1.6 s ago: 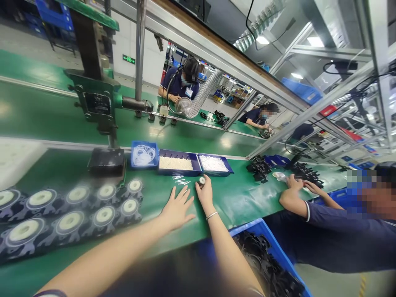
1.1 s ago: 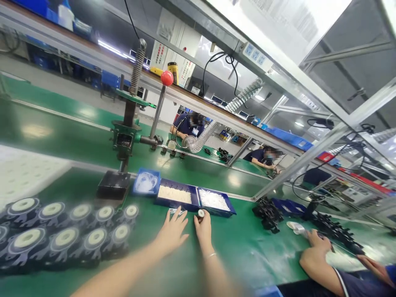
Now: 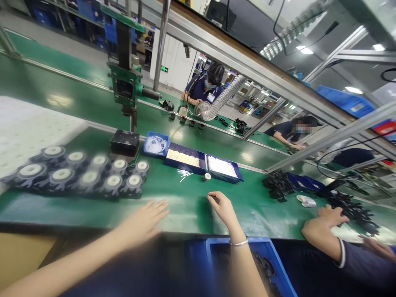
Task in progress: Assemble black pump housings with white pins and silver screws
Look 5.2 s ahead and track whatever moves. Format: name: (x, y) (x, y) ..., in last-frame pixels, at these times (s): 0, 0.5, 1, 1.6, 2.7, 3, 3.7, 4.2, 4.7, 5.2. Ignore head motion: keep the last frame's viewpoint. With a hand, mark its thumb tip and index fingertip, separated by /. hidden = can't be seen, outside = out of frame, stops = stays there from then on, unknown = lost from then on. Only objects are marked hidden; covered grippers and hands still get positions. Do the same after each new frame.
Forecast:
bunch of black pump housings: hidden hidden hidden (225, 274) hidden hidden hidden (242, 246) (194, 179) (186, 178)
left hand: (162, 230)/(171, 212) (161, 230)/(169, 212) (162, 231)/(171, 213) (181, 220)/(188, 203) (220, 181)/(218, 181) (219, 184)/(215, 180) (196, 194)/(198, 181) (194, 184)/(193, 174) (179, 186)/(179, 173) (174, 182)/(179, 175)
right hand: (208, 198)/(207, 197) (238, 260)/(243, 244) (218, 286)/(222, 260) (220, 287)/(224, 261) unknown

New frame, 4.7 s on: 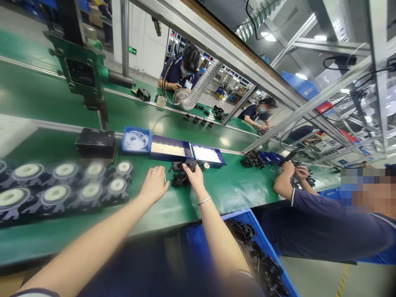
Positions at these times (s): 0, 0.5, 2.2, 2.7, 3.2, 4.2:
small white round wheel: (207, 166) (207, 166) (206, 164) (165, 187) outside hidden
left hand: (169, 180)/(166, 168) (162, 178)/(167, 169) (165, 183)/(167, 172) (166, 195)/(168, 181) unknown
right hand: (185, 165)/(187, 164) (176, 173)/(186, 164) (198, 167)/(200, 163) unknown

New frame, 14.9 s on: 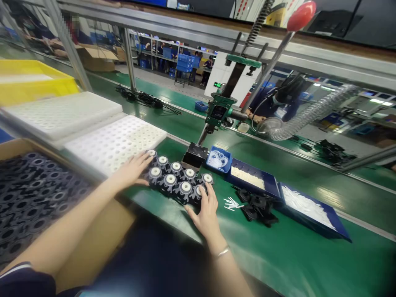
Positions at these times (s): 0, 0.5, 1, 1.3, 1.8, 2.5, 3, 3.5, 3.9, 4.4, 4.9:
white plastic pin: hidden hidden hidden hidden (304, 196) (288, 195) (248, 224) (243, 248) (226, 239) stops
left hand: (148, 183)/(152, 158) (162, 181)/(172, 160) (237, 177)/(237, 177) (247, 179)/(245, 181) (241, 181)/(238, 177) (253, 175)/(249, 177) (236, 242)/(231, 245) unknown
right hand: (187, 206)/(199, 187) (277, 191)/(278, 186) (295, 200)/(292, 203) (297, 200)/(294, 202) (308, 196)/(302, 197) (295, 195)/(292, 196) (250, 225)/(244, 221) (247, 256)/(240, 254) (231, 248)/(224, 247) (229, 246)/(224, 246) (232, 248)/(227, 244)

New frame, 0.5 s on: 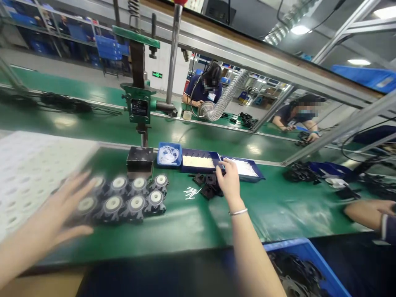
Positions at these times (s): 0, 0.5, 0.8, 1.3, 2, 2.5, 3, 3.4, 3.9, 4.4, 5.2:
white plastic pin: hidden hidden hidden (237, 161) (226, 167) (204, 208) (203, 235) (188, 236) stops
left hand: (92, 216)/(95, 184) (185, 168)/(186, 167) (197, 164)/(196, 166) (194, 167)/(191, 164) (200, 159)/(197, 161) (196, 235)/(194, 237) unknown
right hand: (218, 167)/(219, 162) (233, 166)/(232, 169) (234, 165)/(233, 168) (239, 161)/(236, 162) (230, 165)/(229, 166) (205, 209)/(201, 206) (207, 241)/(203, 241) (193, 243)/(188, 244) (191, 241)/(188, 242) stops

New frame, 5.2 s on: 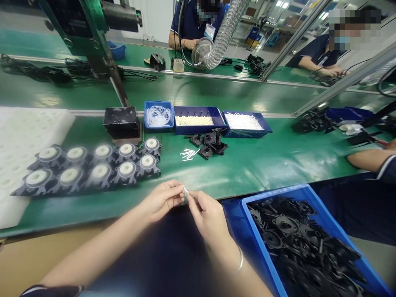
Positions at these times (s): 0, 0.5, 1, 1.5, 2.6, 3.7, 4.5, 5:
white plastic pin: (186, 191) (188, 188) (188, 189) (191, 193) (187, 198) (201, 146) (219, 154) (210, 181)
black pump housing: (206, 152) (206, 152) (206, 152) (206, 152) (206, 152) hidden (212, 160) (194, 192)
left hand: (186, 187)/(182, 190) (188, 185)/(184, 187) (188, 188)/(185, 187) (191, 193)/(189, 193) (189, 199)/(189, 200) (189, 194)/(193, 185) (191, 197)/(196, 175) (201, 212)/(197, 180)
right hand: (191, 197)/(186, 197) (192, 194)/(187, 194) (191, 195)/(188, 196) (195, 199)/(192, 201) (187, 200)/(187, 203) (204, 151)/(202, 152) (221, 154)/(219, 155) (210, 184)/(209, 185)

